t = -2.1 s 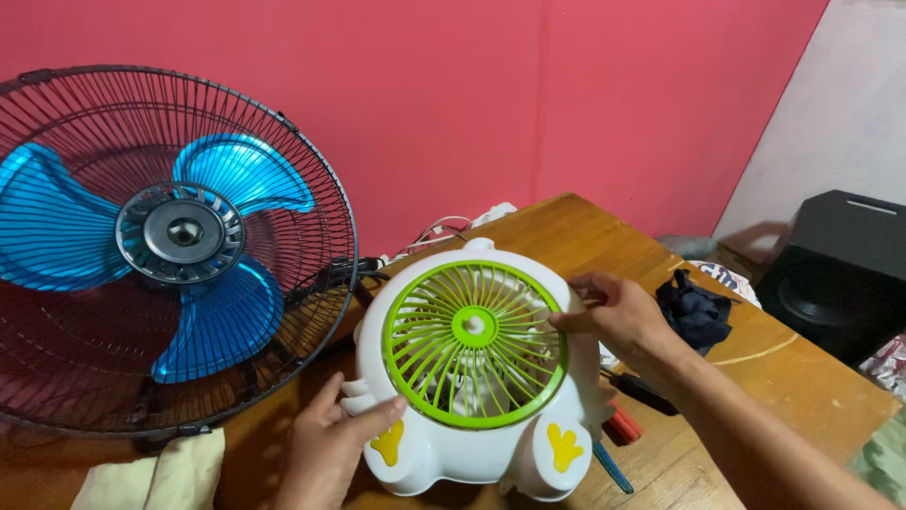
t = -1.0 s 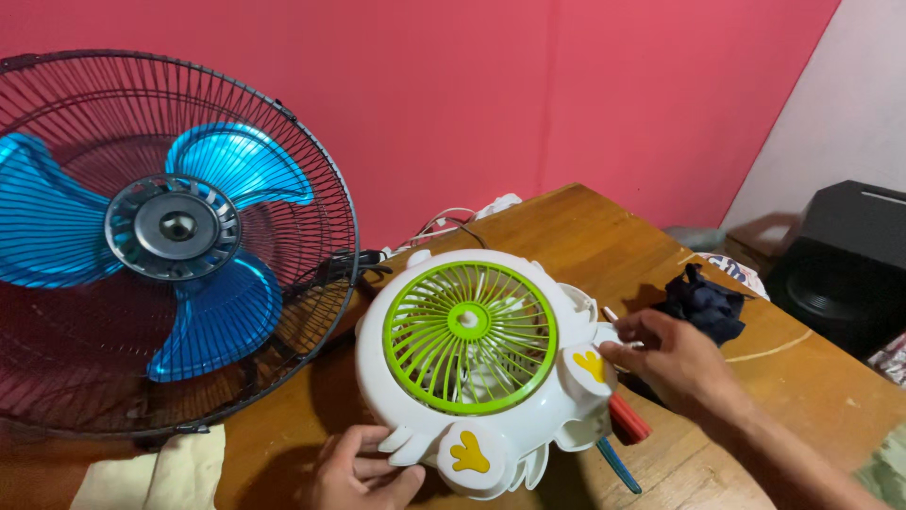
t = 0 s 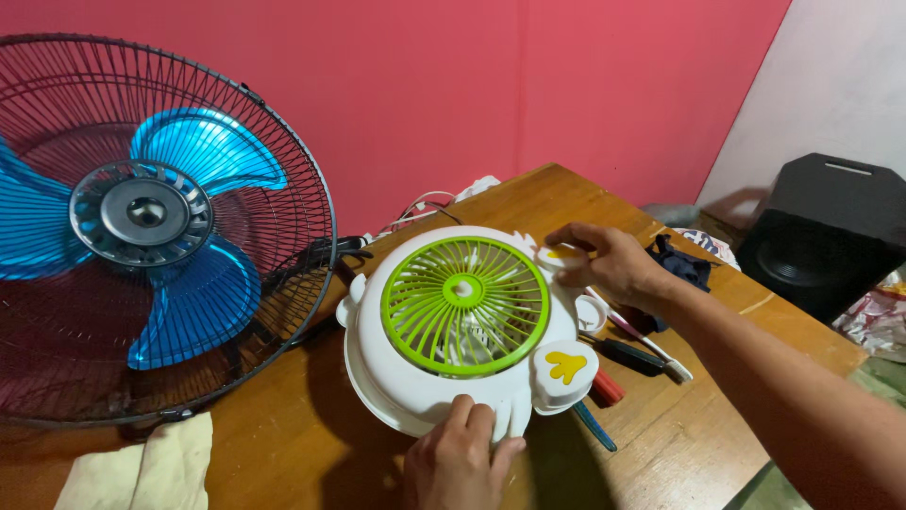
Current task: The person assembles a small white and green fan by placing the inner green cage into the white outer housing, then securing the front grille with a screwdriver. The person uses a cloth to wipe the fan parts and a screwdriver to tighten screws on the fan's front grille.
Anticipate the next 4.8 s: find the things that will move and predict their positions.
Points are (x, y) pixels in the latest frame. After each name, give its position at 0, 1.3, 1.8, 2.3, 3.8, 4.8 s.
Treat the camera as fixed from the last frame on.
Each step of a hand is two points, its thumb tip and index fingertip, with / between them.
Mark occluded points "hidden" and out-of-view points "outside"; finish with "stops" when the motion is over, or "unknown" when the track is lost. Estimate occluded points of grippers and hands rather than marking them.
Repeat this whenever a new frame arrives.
white fan front cover with green grille: (464, 323) (466, 340) (462, 335) (455, 345) (439, 412) (436, 430)
white fan rear housing: (453, 361) (465, 366) (461, 359) (454, 362) (434, 358) (439, 371)
left hand: (518, 452)/(489, 428) (375, 305)/(344, 285) (367, 288)/(367, 291) (347, 309)/(341, 320) (330, 350)/(335, 339) (339, 356)/(350, 344)
right hand: (559, 281)/(550, 246) (561, 346)/(563, 365) (547, 390)/(548, 384) (565, 356)/(547, 377) (549, 353)/(533, 313) (556, 371)/(542, 359)

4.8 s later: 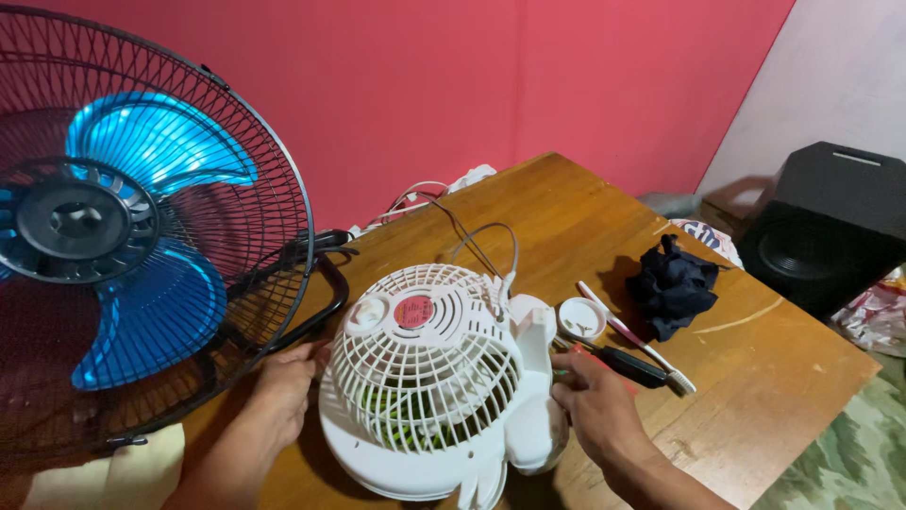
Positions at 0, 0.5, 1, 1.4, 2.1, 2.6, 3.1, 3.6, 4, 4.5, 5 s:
white fan front cover with green grille: (422, 442) (421, 438) (427, 434) (433, 417) (428, 396) (425, 397) (423, 390) (428, 404) stops
white fan rear housing: (429, 375) (425, 373) (433, 375) (440, 362) (434, 344) (433, 344) (428, 338) (420, 352) stops
left hand: (325, 355)/(337, 342) (311, 375)/(318, 359) (324, 391)/(318, 363) (335, 376)/(326, 350) (334, 384)/(331, 355) (335, 379)/(336, 363) (336, 389)/(325, 363) (340, 364)/(304, 315) (485, 277)/(456, 234) (474, 282)/(444, 243) (454, 278)/(426, 240)
right hand: (553, 381)/(538, 366) (554, 371)/(546, 348) (534, 459)/(551, 368) (545, 425)/(560, 363) (545, 391)/(554, 339) (546, 387)/(557, 337) (538, 375)/(546, 315) (603, 322)/(610, 307) (586, 308)/(589, 301) (590, 294)/(591, 292) (591, 325)/(594, 325)

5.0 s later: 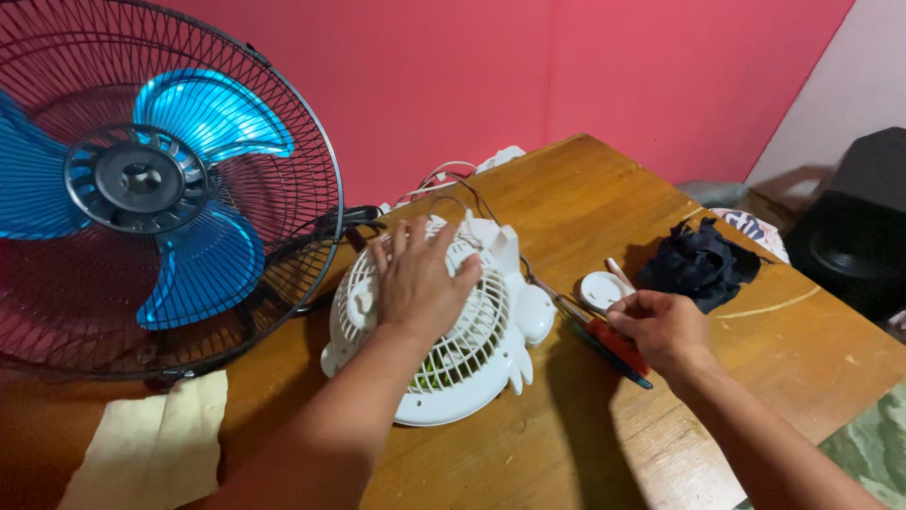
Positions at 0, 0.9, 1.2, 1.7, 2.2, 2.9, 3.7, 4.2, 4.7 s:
black-handled screwdriver: (655, 360) (655, 360) (655, 360) hidden hidden (649, 348) (651, 321) (640, 307) (618, 309)
left hand: (473, 258)/(449, 222) (488, 269)/(470, 233) (488, 269)/(470, 237) (488, 271)/(469, 238) (487, 270)/(470, 239) (491, 267)/(478, 233) (504, 280)/(476, 237) (501, 286)/(477, 239) (498, 285)/(472, 237)
right hand: (609, 314)/(612, 315) (566, 332)/(567, 323) (561, 331)/(560, 318) (564, 334)/(565, 323) (559, 330)/(568, 317) (636, 333)/(644, 321) (668, 347)/(678, 327) (652, 315)/(651, 288) (613, 322)/(611, 284)

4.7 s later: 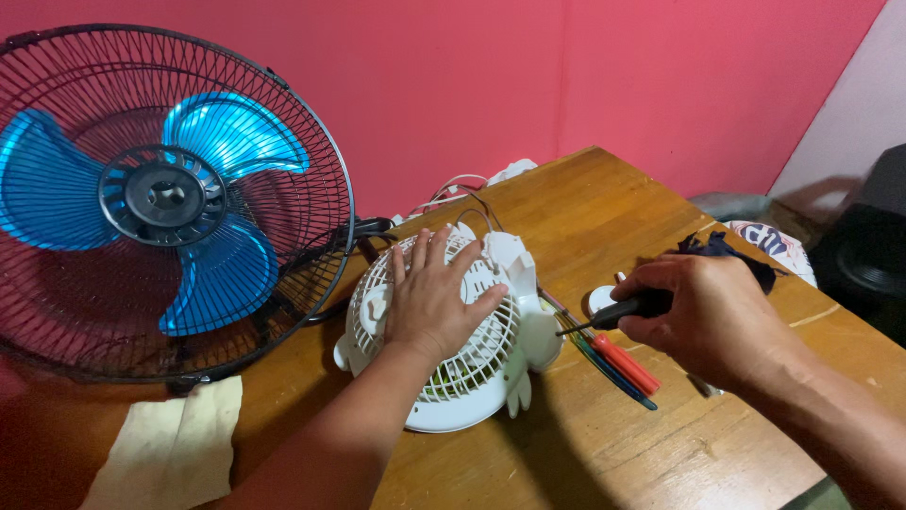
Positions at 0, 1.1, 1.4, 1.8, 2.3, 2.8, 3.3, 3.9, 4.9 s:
black-handled screwdriver: (623, 310) (563, 286) (565, 293) (563, 290) (560, 291) (560, 304) (565, 308) (566, 314) (557, 304)
right hand: (618, 325)/(616, 287) (565, 308)/(573, 290) (557, 264)/(586, 271) (571, 310)/(583, 292) (542, 307)/(579, 293) (558, 314)/(568, 299) (548, 313)/(573, 288) (555, 328)/(570, 301) (537, 318)/(573, 307)

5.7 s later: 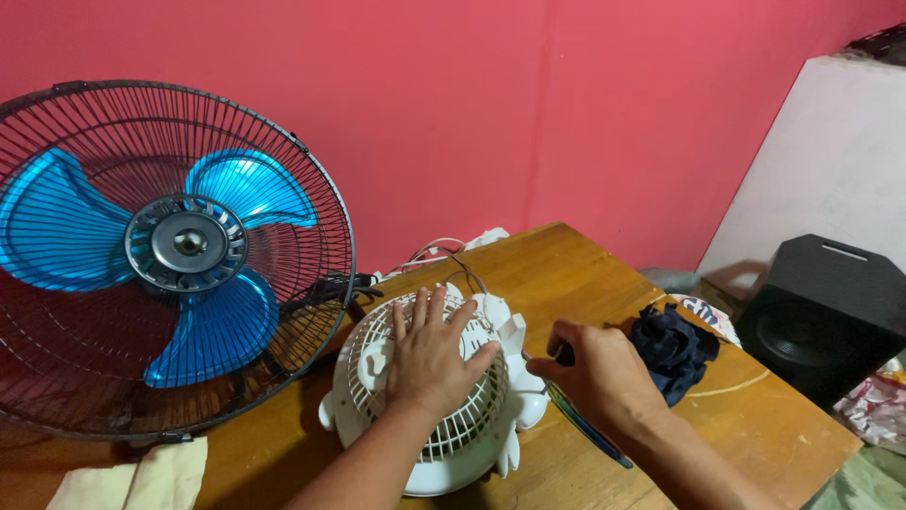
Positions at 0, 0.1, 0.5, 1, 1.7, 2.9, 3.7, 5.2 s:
black-handled screwdriver: (562, 356) (562, 357) (560, 353) (550, 350) (555, 332) (553, 327) stops
left hand: (495, 343)/(471, 297) (494, 342)/(470, 296) (495, 341)/(469, 297) (491, 335)/(467, 295) (490, 324)/(463, 294) stops
right hand: (536, 371)/(561, 360) (534, 373)/(550, 359) (537, 369)/(558, 352) (523, 366)/(542, 342) (528, 341)/(560, 335) (530, 346)/(545, 344) (532, 351)/(546, 336) (525, 345)/(544, 344)

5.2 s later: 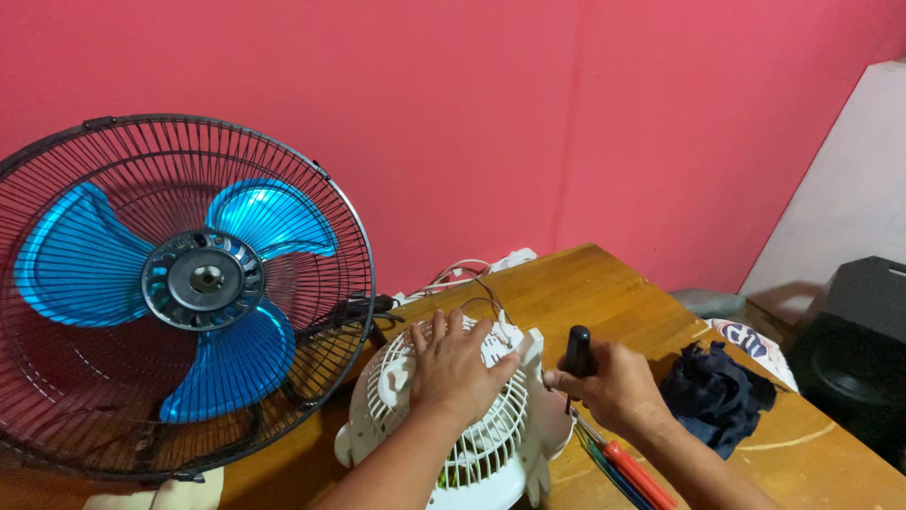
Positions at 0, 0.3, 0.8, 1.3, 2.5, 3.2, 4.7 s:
right hand: (552, 379)/(573, 378) (546, 374)/(552, 366) (542, 380)/(546, 370) (544, 377)/(544, 360) (557, 368)/(558, 356) (560, 365)/(595, 363) (561, 368)/(593, 352)

